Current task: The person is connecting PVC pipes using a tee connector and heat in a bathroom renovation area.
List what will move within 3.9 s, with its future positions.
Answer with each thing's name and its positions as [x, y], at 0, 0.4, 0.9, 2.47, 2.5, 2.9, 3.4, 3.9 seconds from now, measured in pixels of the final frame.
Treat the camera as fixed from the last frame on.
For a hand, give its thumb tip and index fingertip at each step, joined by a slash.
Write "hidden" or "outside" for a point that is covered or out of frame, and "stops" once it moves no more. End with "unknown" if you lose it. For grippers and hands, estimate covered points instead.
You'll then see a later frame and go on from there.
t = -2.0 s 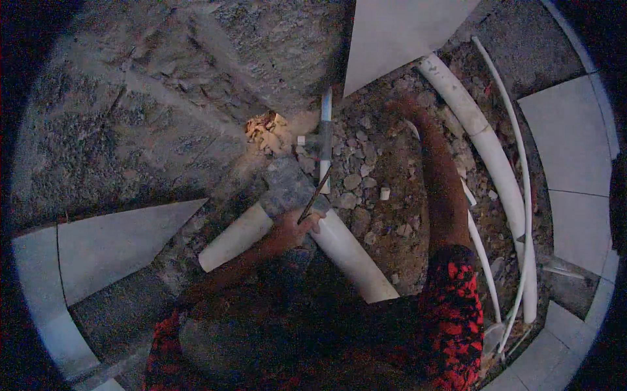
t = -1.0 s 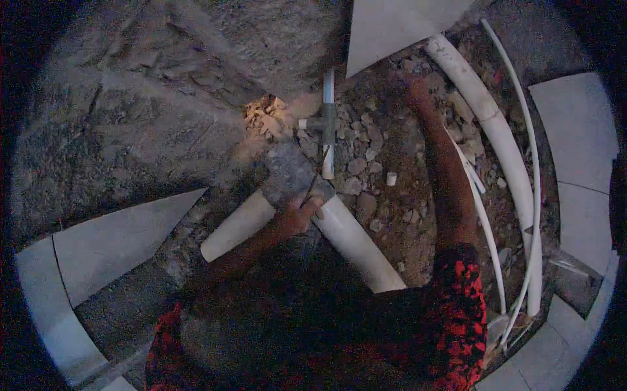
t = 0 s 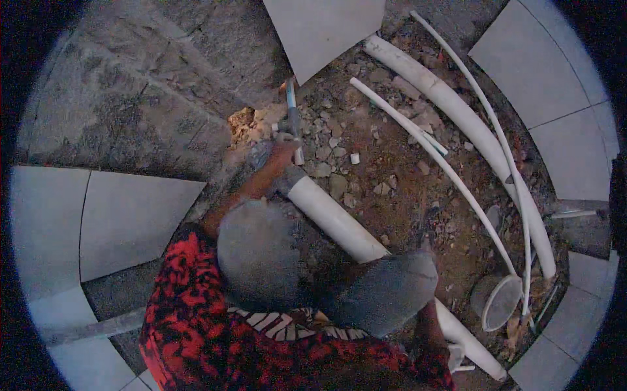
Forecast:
PVC pipe assembly with grey tee connector: [293, 117] [297, 121] [288, 120] [464, 87] [470, 81] [508, 86] [524, 108] [512, 96]
left hand: [290, 143]/[288, 137] [310, 132]/[313, 134] [297, 136]/[304, 141] [444, 114]/[447, 121] [449, 91]/[451, 103] [515, 67]/[516, 76] [541, 101]/[534, 104] [533, 95]/[526, 98]
right hand: [414, 254]/[419, 241] [399, 305]/[405, 299] [391, 321]/[394, 318] [465, 153]/[471, 147] [464, 147]/[469, 141] [476, 155]/[479, 154] [469, 159]/[473, 163] [466, 144]/[475, 149]

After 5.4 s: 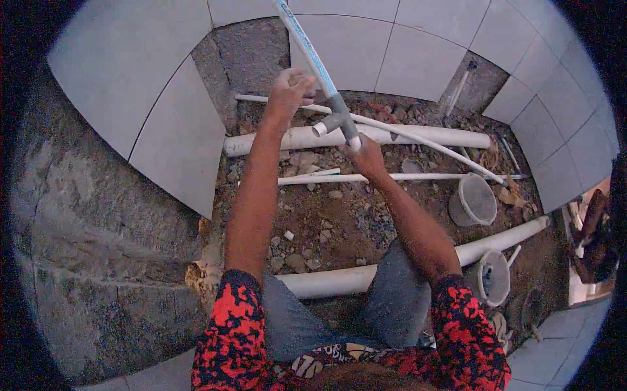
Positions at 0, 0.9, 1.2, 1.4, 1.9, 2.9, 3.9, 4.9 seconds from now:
PVC pipe assembly with grey tee connector: [336, 101] [339, 91] [342, 93] [340, 91] [343, 99] [326, 97] [285, 185] [304, 177]
left hand: [313, 77]/[306, 73] [350, 72]/[351, 73] [358, 73]/[353, 69] [361, 73]/[353, 67] [364, 76]/[358, 75] [325, 123]/[335, 97] [302, 197]/[284, 188] [320, 186]/[315, 184]
right hand: [340, 148]/[351, 143] [335, 151]/[342, 148] [332, 154]/[335, 152] [327, 154]/[333, 154] [326, 155]/[332, 157] [332, 144]/[339, 134] [309, 166]/[308, 157] [320, 186]/[321, 182]

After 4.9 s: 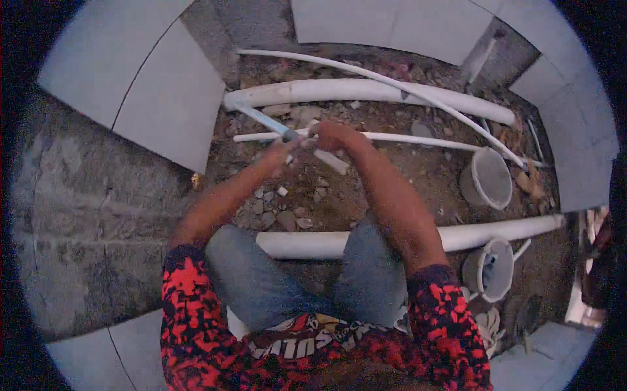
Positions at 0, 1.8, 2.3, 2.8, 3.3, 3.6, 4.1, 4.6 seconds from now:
PVC pipe assembly with grey tee connector: [290, 135] [268, 132] [292, 131] [302, 150] [287, 149] [291, 152] [298, 161] [284, 165]
medium-length thin white PVC pipe: [517, 254] [517, 254] [517, 254] [517, 254] [474, 293] [482, 298] [481, 296] [473, 294]
left hand: [304, 144]/[302, 142] [282, 128]/[288, 133] [264, 112]/[271, 123] [303, 153]/[304, 160] [304, 154]/[306, 163] [313, 156]/[313, 165] [325, 163]/[324, 170] [297, 173]/[297, 178]
right hand: [306, 144]/[310, 140] [300, 132]/[301, 125] [444, 202]/[447, 189] [442, 326]/[445, 325] [449, 321]/[451, 321] [451, 321]/[455, 321] [452, 322]/[455, 323] [436, 319]/[437, 322]

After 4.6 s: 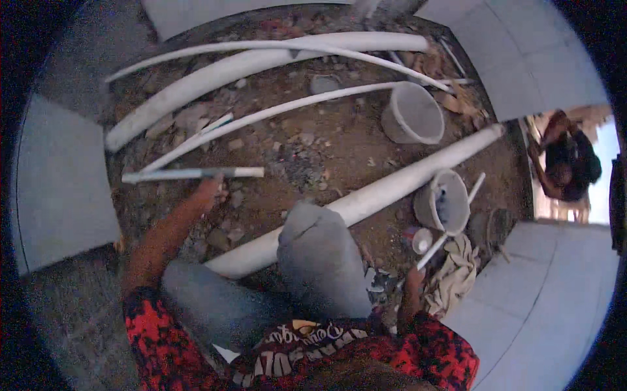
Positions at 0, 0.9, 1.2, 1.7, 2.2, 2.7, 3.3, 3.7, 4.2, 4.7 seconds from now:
PVC pipe assembly with grey tee connector: [204, 173] [211, 176] [211, 171] [199, 187] [210, 191] stops
short white PVC pipe with blue print: [211, 128] [211, 128] [211, 128] [211, 128] [236, 120] [235, 104] [153, 150] [201, 249] [240, 223] [247, 223]
medium-length thin white PVC pipe: [445, 237] [503, 208] [496, 174] [401, 140] [381, 146] [385, 156] [332, 155] stops
left hand: [221, 175]/[222, 179] [235, 186]/[237, 189] [238, 184]/[233, 182] [233, 191]/[229, 196] [243, 125]/[235, 119] [232, 94]/[227, 82] [86, 155]/[88, 151] [139, 239]/[153, 238] [229, 240]/[226, 226] [231, 246]/[226, 231]
right hand: [416, 262]/[418, 264] [438, 239]/[446, 239] [434, 193]/[439, 187] [406, 231]/[419, 225] [403, 234]/[413, 224] [402, 224]/[412, 212] [222, 164]/[214, 129] [270, 236]/[262, 209] [288, 201]/[270, 186] [305, 182]/[297, 166]

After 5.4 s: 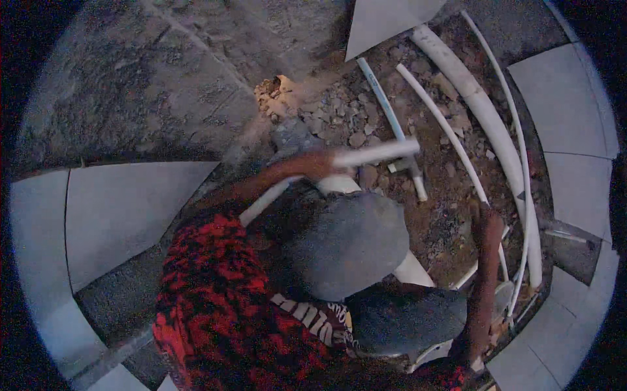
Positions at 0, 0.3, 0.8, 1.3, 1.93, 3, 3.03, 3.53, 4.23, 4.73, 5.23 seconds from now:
short white PVC pipe with blue print: [343, 160] [316, 95] [298, 83] [298, 90] [304, 88] [294, 85] [297, 86] [294, 81] [289, 79] [277, 75] [288, 76]
left hand: [351, 173]/[355, 159] [314, 112]/[307, 93] [293, 93]/[289, 86] [300, 102]/[295, 84] [298, 100]/[294, 88] [295, 95]/[290, 89] [295, 96]/[290, 90] [291, 91]/[288, 83] [290, 95]/[283, 84] [301, 95]/[295, 82] [287, 93]/[279, 79]
right hand: [477, 217]/[480, 213] [474, 224]/[481, 217] [419, 273]/[429, 262] [441, 238]/[445, 223] [446, 230]/[451, 212] [444, 239]/[449, 218] [443, 237]/[448, 218] [443, 238]/[445, 220] [427, 248]/[421, 225] [404, 246]/[405, 229] [413, 271]/[414, 245]

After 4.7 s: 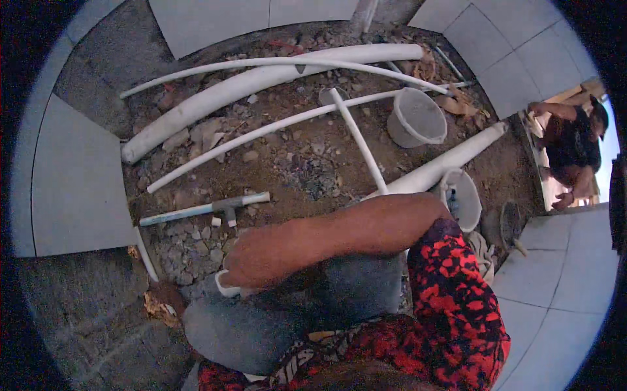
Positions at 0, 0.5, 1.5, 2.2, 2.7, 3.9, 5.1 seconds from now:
short white PVC pipe with blue print: [154, 276] [155, 267] [159, 267] [158, 268] [158, 267] [188, 276] [198, 295]
left hand: [171, 266]/[160, 266] [167, 276]/[155, 278] [170, 274]/[160, 274] [165, 273]/[157, 273] [167, 272]/[156, 274] [172, 276]/[163, 270] [189, 296]/[185, 293]
right hand: [247, 282]/[236, 275] [260, 291]/[244, 278] [268, 278]/[249, 264] [269, 279]/[247, 264] [270, 280]/[242, 267] [328, 184]/[320, 172] [314, 184]/[309, 178]

